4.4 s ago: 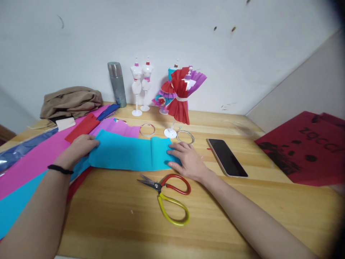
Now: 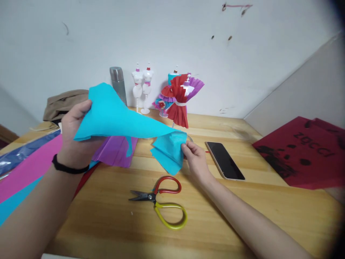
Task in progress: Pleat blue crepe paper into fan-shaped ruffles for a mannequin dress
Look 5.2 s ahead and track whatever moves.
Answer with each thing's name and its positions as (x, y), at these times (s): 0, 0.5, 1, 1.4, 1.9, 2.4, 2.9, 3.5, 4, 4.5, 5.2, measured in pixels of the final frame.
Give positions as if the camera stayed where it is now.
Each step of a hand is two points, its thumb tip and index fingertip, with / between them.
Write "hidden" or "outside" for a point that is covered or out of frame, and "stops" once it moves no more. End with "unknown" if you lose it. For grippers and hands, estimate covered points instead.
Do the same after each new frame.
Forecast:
blue crepe paper strip: (132, 124) (136, 128) (128, 137) (130, 141) (132, 147) (129, 140) (129, 146) (120, 155) (123, 138) (132, 134) (145, 129)
left hand: (93, 101)/(100, 96) (109, 107)/(115, 107) (95, 109)/(97, 110) (97, 112)/(99, 115) (106, 125)/(105, 122) (103, 109)/(110, 109) (102, 123)/(111, 120) (84, 128)/(93, 127) (98, 127)/(108, 119) unknown
right hand: (182, 144)/(183, 152) (186, 151)/(178, 144) (179, 149)/(180, 150) (182, 148)/(181, 149) (184, 146)/(182, 142) (172, 142)/(174, 142) (171, 145)/(168, 146) (167, 146)/(166, 148) (155, 120)/(152, 120) (161, 134)/(155, 123) (161, 126)/(159, 121)

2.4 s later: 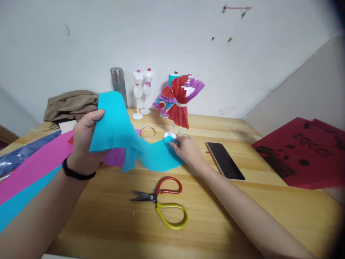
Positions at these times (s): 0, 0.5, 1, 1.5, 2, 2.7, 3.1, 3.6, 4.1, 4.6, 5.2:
blue crepe paper strip: (129, 140) (130, 147) (121, 156) (124, 139) (132, 135) (146, 129) (150, 152) (150, 150) (149, 151) stops
scissors with red and yellow handles: (162, 200) (162, 200) (162, 200) (162, 200) (162, 200) (162, 200) (162, 200) (161, 201) (194, 193) (193, 171) (193, 171)
left hand: (104, 110)/(111, 110) (103, 124)/(112, 121) (85, 130)/(94, 128) (100, 128)/(109, 121) unknown
right hand: (172, 142)/(174, 143) (171, 146)/(168, 147) (167, 146)/(166, 148) (155, 121)/(152, 120) (161, 135)/(156, 123) (162, 126)/(159, 122) (165, 151)/(159, 147) (167, 194)/(167, 193) (198, 190)/(196, 191) (167, 176)/(164, 181) (167, 191)/(166, 188)

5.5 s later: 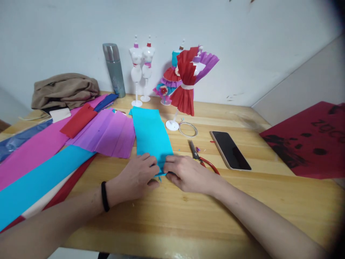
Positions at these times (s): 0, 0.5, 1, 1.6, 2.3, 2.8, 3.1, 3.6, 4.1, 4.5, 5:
left hand: (155, 179)/(153, 177) (157, 173)/(153, 178) (156, 169)/(153, 175) (155, 170)/(151, 177) (151, 170)/(150, 176) stops
right hand: (168, 175)/(168, 178) (163, 174)/(166, 177) (161, 170)/(164, 174) (160, 171)/(161, 171) (162, 177)/(166, 184) unknown

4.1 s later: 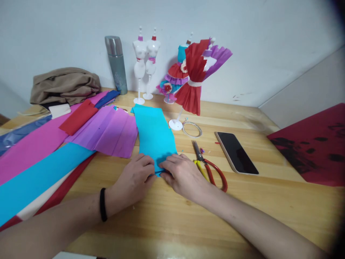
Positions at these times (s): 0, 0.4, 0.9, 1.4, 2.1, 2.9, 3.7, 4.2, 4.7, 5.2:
left hand: (153, 171)/(151, 180) (154, 170)/(151, 180) (152, 170)/(149, 179) (149, 152)/(156, 156) (154, 160)/(155, 165) (156, 159)/(156, 165) (147, 157)/(155, 157) (143, 153)/(150, 154) (146, 155)/(154, 157) (152, 165)/(150, 167)
right hand: (161, 173)/(161, 171) (160, 172)/(160, 172) (160, 170)/(163, 175) (160, 170)/(165, 176) (161, 167)/(159, 164) (163, 166)/(159, 164) (162, 166)/(162, 167) (161, 167)/(160, 166) (162, 168)/(162, 167) (162, 164)/(164, 169)

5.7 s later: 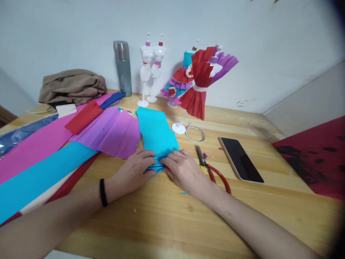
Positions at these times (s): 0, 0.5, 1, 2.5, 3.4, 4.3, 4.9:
blue crepe paper strip: (158, 140) (157, 139) (157, 140) (159, 142) (158, 140) (157, 142) (157, 147)
left hand: (155, 169)/(154, 169) (155, 166)/(155, 167) (159, 173)/(154, 174) (154, 172)/(155, 180) (156, 170)/(156, 177) (140, 145)/(142, 149) (149, 169)/(156, 176)
right hand: (162, 166)/(162, 166) (163, 167)/(162, 164) (164, 169)/(163, 167) (168, 173)/(168, 177) (164, 166)/(164, 168) (162, 164)/(165, 169) (163, 173)/(166, 178)

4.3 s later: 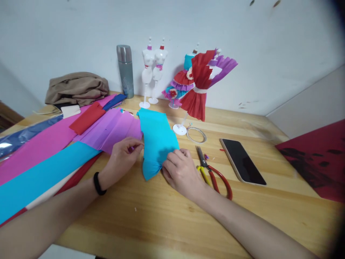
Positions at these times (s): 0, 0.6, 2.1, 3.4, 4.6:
left hand: (141, 145)/(143, 150) (150, 169)/(157, 176) (148, 162)/(150, 171) (147, 159)/(150, 167) (141, 157)/(151, 158)
right hand: (162, 164)/(166, 170) (163, 173)/(166, 178) (163, 165)/(164, 165) (163, 161)/(163, 162) (161, 161)/(159, 161)

